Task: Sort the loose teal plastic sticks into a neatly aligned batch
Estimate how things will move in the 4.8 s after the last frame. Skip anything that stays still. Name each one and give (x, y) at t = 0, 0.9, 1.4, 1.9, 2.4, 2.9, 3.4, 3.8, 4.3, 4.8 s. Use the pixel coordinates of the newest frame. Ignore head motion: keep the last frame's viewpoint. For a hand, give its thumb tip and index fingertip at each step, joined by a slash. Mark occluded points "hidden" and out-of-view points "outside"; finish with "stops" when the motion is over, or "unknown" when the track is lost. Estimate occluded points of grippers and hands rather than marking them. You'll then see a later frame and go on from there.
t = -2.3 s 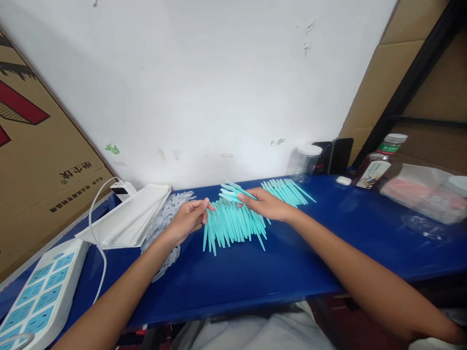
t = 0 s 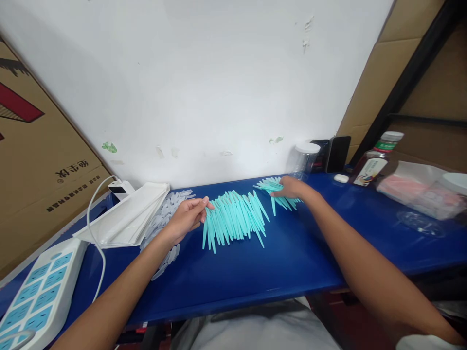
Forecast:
right hand: (271, 197)/(280, 187) (276, 190)/(285, 197) (280, 182)/(281, 185) unknown

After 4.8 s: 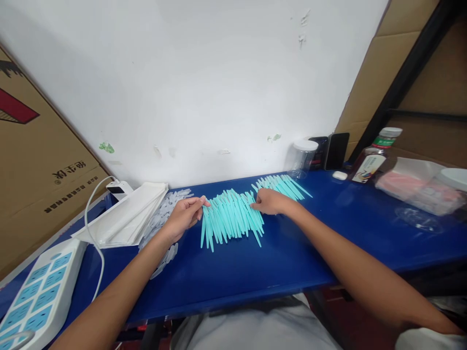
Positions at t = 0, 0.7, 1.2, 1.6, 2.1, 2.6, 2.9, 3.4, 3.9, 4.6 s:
bunch of teal plastic sticks: (253, 208) (252, 208) (251, 198) (244, 197) (244, 191) (247, 185) stops
left hand: (206, 197)/(209, 207) (206, 197)/(210, 206) (206, 196)/(210, 206) (200, 193)/(205, 202) (198, 193)/(202, 201) (198, 192)/(202, 201) (193, 190)/(197, 198) (196, 204)/(185, 199) (198, 201)/(183, 190) (189, 199)/(183, 204)
right hand: (253, 207)/(264, 211) (250, 211)/(262, 209) (250, 202)/(261, 201) (243, 200)/(254, 200) (242, 191)/(248, 195) (244, 188)/(248, 190) (239, 184)/(244, 190) (238, 191)/(243, 194) stops

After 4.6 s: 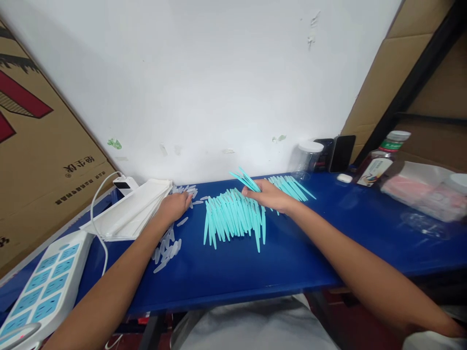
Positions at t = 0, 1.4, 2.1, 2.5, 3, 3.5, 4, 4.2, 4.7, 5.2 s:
bunch of teal plastic sticks: (250, 183) (237, 199) (238, 199) (236, 201) (234, 204) (233, 201) (233, 200) (234, 200) (234, 198) (233, 205)
handful of clear plastic caps: (182, 198) hidden (204, 200) (202, 199) (197, 197) (197, 198) (199, 201) (201, 204) (200, 202) (198, 201)
left hand: (193, 196)/(187, 202) (215, 209)/(208, 217) (211, 198)/(206, 211) (212, 198)/(210, 205) (211, 193)/(210, 197) (213, 194)/(210, 199) (217, 199)/(212, 204) (220, 203)/(217, 208) (209, 193)/(213, 201) (211, 195)/(211, 203)
right hand: (242, 192)/(246, 196) (239, 209)/(248, 213) (240, 210)/(247, 214) (239, 212)/(246, 215) (236, 209)/(250, 221) (235, 205)/(247, 218) (235, 203)/(246, 214) (233, 205)/(241, 215) (235, 201)/(244, 214) (235, 207)/(247, 221)

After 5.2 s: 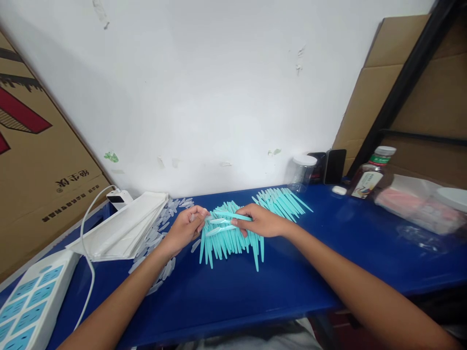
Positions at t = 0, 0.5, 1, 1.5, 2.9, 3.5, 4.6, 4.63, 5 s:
bunch of teal plastic sticks: (230, 220) (230, 221) (229, 225) (226, 230) (231, 212) stops
left hand: (208, 209)/(207, 218) (207, 209)/(205, 213) (208, 210)/(207, 213) (214, 215)/(214, 215) (209, 216)/(211, 212) (207, 212)/(205, 223) (212, 275)/(213, 268) (213, 275)/(212, 269) (216, 239)/(211, 247)
right hand: (232, 222)/(245, 237) (233, 224)/(242, 233) (234, 229)/(243, 235) (234, 233)/(240, 238) (241, 216)/(245, 222) stops

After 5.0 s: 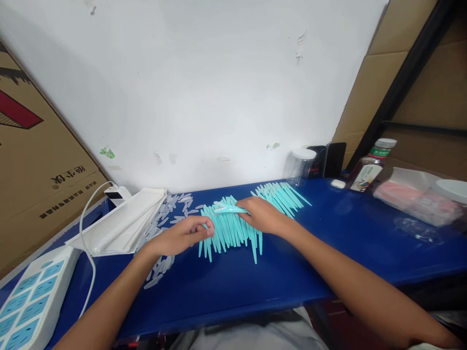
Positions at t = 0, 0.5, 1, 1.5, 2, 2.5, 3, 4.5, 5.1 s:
bunch of teal plastic sticks: (231, 208) (230, 210) (230, 211) (229, 209) (229, 209) (227, 217) (226, 222) (222, 222) (229, 204)
left hand: (215, 234)/(210, 241) (207, 208)/(207, 214) (211, 212)/(210, 212) (211, 214)/(207, 221) (212, 217)/(207, 224) (214, 221)/(209, 231) (213, 235)/(192, 239) (215, 221)/(201, 242) (196, 202)/(193, 227)
right hand: (239, 213)/(245, 219) (239, 215)/(245, 220) (239, 214)/(245, 220) (239, 214)/(245, 218) (240, 213)/(245, 218) (237, 220)/(241, 223) (238, 222)/(238, 222) (240, 218)/(226, 215) (236, 206)/(231, 208)

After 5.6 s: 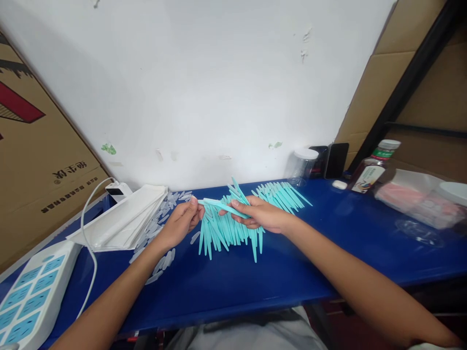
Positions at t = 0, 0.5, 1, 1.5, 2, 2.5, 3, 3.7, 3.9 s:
bunch of teal plastic sticks: (232, 203) (230, 204) (233, 202) (231, 203) (232, 206) (231, 206) (232, 212) (237, 198) (272, 195)
left hand: (198, 198)/(199, 220) (196, 204)/(194, 208) (196, 195)/(199, 206) (200, 199)/(202, 199) (205, 206)/(208, 203) (201, 207)/(207, 201) (210, 217)/(218, 213) (198, 202)/(205, 195) (191, 197)/(196, 194)
right hand: (232, 202)/(223, 216) (234, 206)/(233, 211) (232, 203)/(236, 211) (231, 207)/(235, 215) (230, 207)/(238, 218) (231, 206)/(238, 216) (232, 215)/(243, 223) (241, 196)/(239, 209) (268, 184)/(269, 189)

